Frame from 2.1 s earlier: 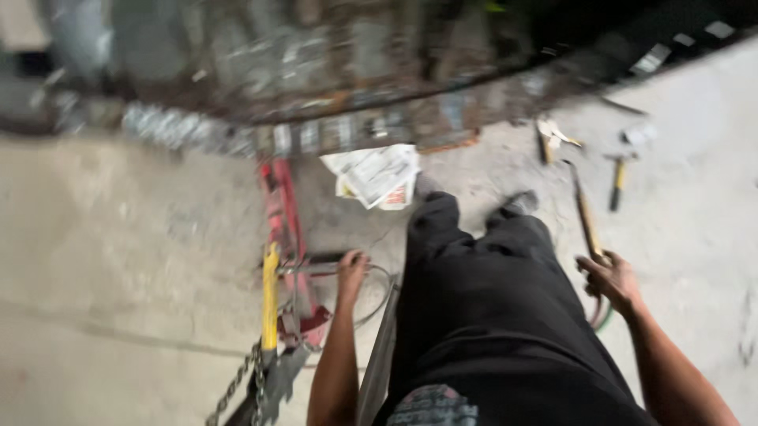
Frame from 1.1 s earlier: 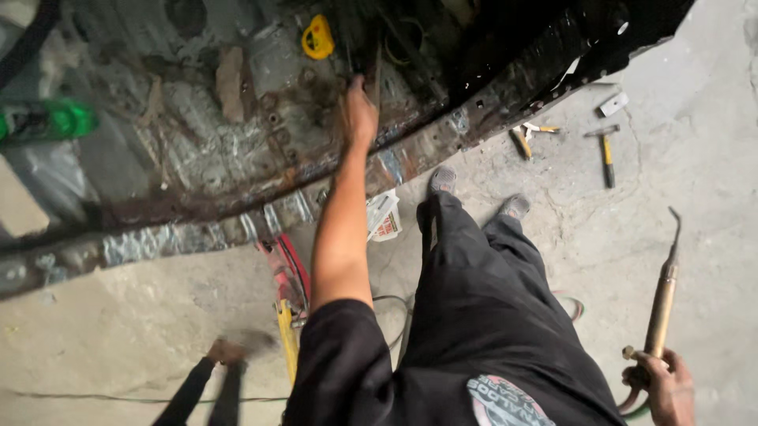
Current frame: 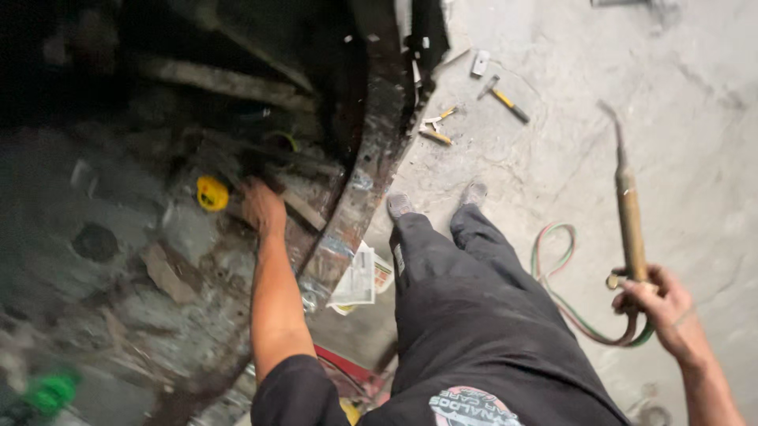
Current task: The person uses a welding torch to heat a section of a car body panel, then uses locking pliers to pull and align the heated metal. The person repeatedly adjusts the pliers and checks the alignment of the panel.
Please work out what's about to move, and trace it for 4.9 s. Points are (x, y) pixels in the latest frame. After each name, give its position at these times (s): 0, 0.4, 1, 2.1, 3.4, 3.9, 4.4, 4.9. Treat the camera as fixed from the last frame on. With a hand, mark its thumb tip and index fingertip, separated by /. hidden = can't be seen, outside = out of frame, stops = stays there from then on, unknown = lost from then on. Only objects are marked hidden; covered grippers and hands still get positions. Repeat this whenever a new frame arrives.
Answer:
brass welding torch: (630, 225) (636, 224) (628, 160) (652, 182) (644, 205) (688, 161) (714, 139) (712, 99)
blue lighter: hidden (246, 207) (593, 228) (559, 113) (547, 132) (492, 173) (301, 178) (303, 176)
left hand: (274, 188)/(259, 181) (254, 202)/(237, 197) (623, 232)/(612, 229) (565, 95)/(564, 86) (550, 123)/(557, 133) (511, 170)/(501, 167) (310, 166)/(293, 160) (433, 96)/(397, 83)
right hand: (629, 283)/(624, 273) (633, 287)/(648, 248) (642, 245)/(652, 190) (724, 249)/(689, 203) (711, 265)/(677, 222) (705, 229)/(707, 191) (732, 204)/(722, 200) (723, 169)/(716, 172)

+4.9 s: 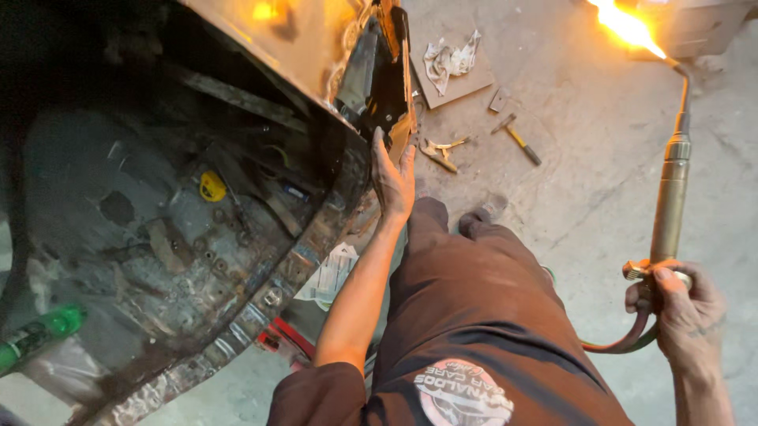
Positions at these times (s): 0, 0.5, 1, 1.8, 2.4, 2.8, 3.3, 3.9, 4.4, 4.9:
brass welding torch: (670, 201) (661, 141) (667, 115) (673, 120) (676, 119) (676, 131) (670, 138) (659, 148) (650, 155) (648, 155)
left hand: (410, 147)/(381, 129) (375, 132)/(378, 131) (376, 138)/(376, 140) (381, 138)/(385, 162) (369, 146)/(373, 170) (370, 146)/(373, 162) (368, 151)/(372, 178) (369, 148)/(370, 154) stops
right hand: (665, 271)/(661, 271) (683, 205)/(678, 178) (706, 170)/(691, 145) (694, 177)/(693, 150) (721, 172)/(711, 151) (723, 183)/(713, 160) (716, 190)/(705, 168) (702, 197)/(694, 175) (693, 201)/(683, 175) (691, 202)/(682, 179)

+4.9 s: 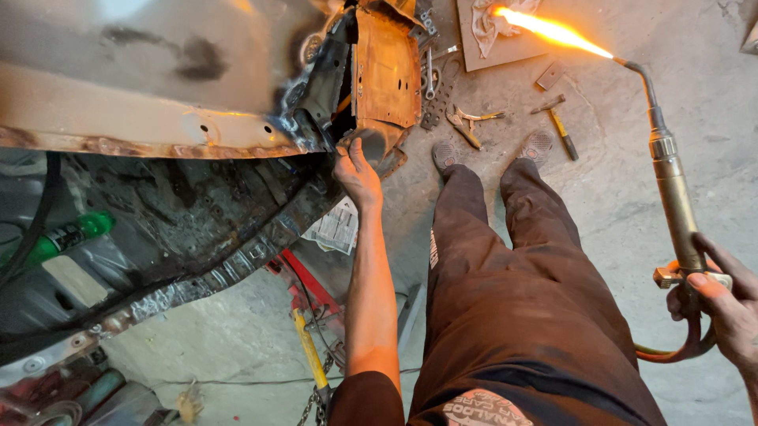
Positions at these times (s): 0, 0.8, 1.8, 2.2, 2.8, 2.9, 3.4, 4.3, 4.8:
brass welding torch: (674, 204) (679, 191) (709, 166) (717, 163) (715, 173) (716, 175) (732, 178) (719, 182) (717, 182)
left hand: (355, 139)/(358, 139) (356, 140)/(359, 145) (361, 141)/(368, 160) (364, 138)/(367, 150) (366, 143)/(372, 155) (367, 144)/(371, 150) (363, 153)/(364, 158) stops
right hand: (694, 274)/(701, 241) (706, 267)/(706, 235) (754, 244)/(747, 204) outside/(756, 203) outside/(755, 213) outside/(757, 214) outside outside/(756, 221) outside/(756, 221)

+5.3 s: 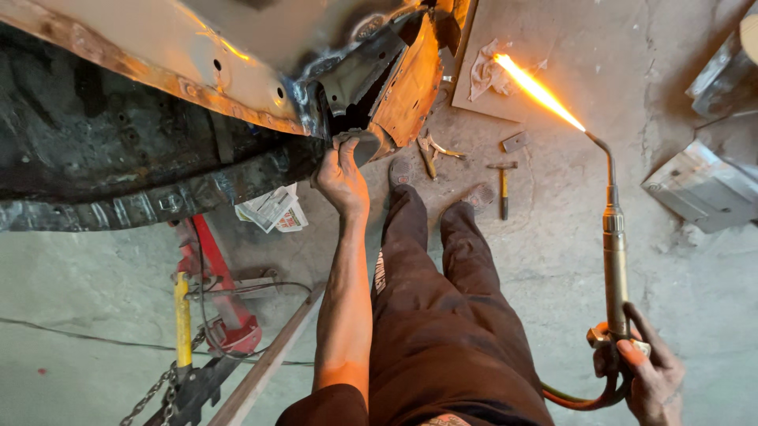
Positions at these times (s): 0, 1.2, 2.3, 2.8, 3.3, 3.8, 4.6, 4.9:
brass welding torch: (615, 270) (612, 268) (646, 264) (644, 265) (634, 261) (629, 263) stops
right hand: (628, 344)/(629, 309) (625, 343)/(627, 308) (650, 338)/(652, 313) (652, 342)/(656, 311) (646, 339)/(647, 305) (640, 339)/(641, 306) stops

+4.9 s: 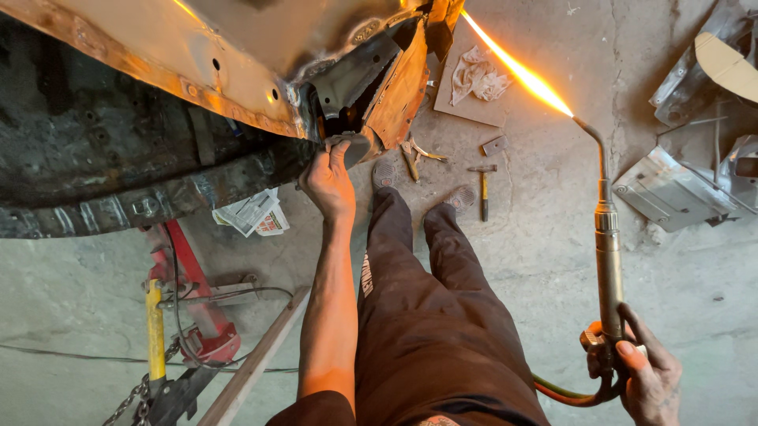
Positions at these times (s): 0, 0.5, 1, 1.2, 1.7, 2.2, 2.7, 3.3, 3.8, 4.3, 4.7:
brass welding torch: (609, 269) (612, 270) (577, 260) (549, 241) (513, 206) stops
right hand: (626, 344)/(625, 311) (628, 346)/(626, 311) (603, 344)/(602, 304) (577, 325)/(576, 284) (548, 291)/(543, 245) (549, 292)/(545, 244) (543, 291)/(537, 242) (547, 290)/(540, 243) stops

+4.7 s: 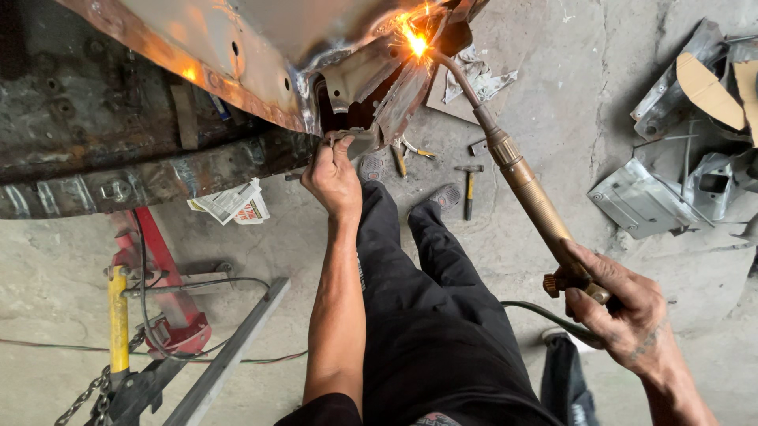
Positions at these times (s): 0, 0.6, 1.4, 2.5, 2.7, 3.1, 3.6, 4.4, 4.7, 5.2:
brass welding torch: (532, 200) (531, 200) (546, 203) (596, 259) (595, 263) (592, 265) (585, 263) (569, 271) (572, 265) (557, 276)
left hand: (346, 134)/(340, 138) (343, 135)/(339, 138) (344, 132)/(337, 132) (339, 128)/(331, 137) (339, 127)/(333, 137) (339, 124)/(331, 134) (337, 122)/(322, 137) (331, 118)/(311, 134) (333, 116)/(313, 128) (336, 125)/(326, 132)
right hand: (574, 295)/(570, 242) (573, 294)/(567, 241) (584, 303)/(589, 249) (592, 325)/(603, 294) (592, 327)/(602, 298) (588, 330)/(598, 300) (581, 330)/(591, 300) (564, 333)/(574, 304) (562, 328)/(574, 299) (538, 339)/(554, 313)

